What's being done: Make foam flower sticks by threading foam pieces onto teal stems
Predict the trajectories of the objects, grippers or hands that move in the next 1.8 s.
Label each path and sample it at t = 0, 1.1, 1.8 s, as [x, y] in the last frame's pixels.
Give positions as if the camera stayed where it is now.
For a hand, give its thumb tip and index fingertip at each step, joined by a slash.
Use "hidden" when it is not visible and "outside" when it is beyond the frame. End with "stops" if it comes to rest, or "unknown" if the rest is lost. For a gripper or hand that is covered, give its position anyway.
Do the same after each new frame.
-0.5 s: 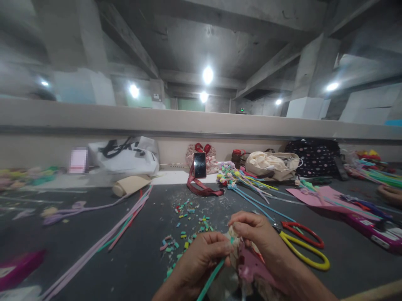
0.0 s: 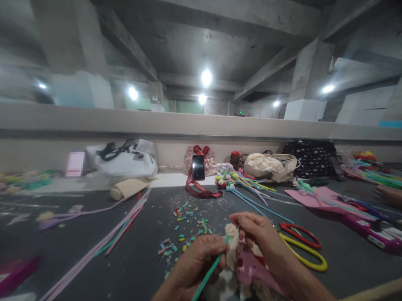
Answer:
teal stem with cream foam flower: [218, 260] [222, 261] [214, 268]
right hand: [238, 218]/[231, 221] [237, 223]/[229, 225] [264, 276]/[262, 268]

